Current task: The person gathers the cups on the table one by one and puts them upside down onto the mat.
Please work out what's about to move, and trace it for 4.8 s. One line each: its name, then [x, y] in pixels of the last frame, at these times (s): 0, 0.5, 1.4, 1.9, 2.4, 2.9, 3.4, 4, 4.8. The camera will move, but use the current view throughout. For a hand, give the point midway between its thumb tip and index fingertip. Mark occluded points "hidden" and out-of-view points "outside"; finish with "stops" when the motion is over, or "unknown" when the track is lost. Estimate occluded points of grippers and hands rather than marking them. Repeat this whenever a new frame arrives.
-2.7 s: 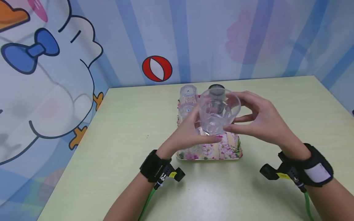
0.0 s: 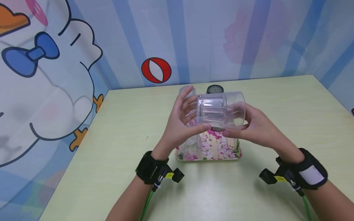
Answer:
clear plastic cup: [221, 110] [219, 112] [216, 113] [216, 114] [214, 114] [214, 115] [214, 114] [216, 111] [216, 108]
right hand: [219, 120] [216, 123] [218, 115] [211, 113] [205, 115] [206, 116] [207, 116] [211, 111] [213, 106]

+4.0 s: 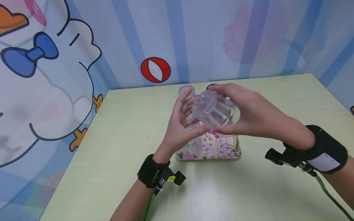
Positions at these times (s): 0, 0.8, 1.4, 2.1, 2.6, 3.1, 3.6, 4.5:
clear plastic cup: [215, 110] [215, 107] [217, 108] [220, 114] [222, 118] [223, 122] [224, 126] [223, 129]
left hand: [197, 105] [195, 105] [195, 106] [201, 111] [206, 116] [210, 121] [210, 125] [212, 125]
right hand: [210, 110] [212, 105] [216, 108] [220, 115] [221, 118] [222, 122] [223, 124] [221, 128]

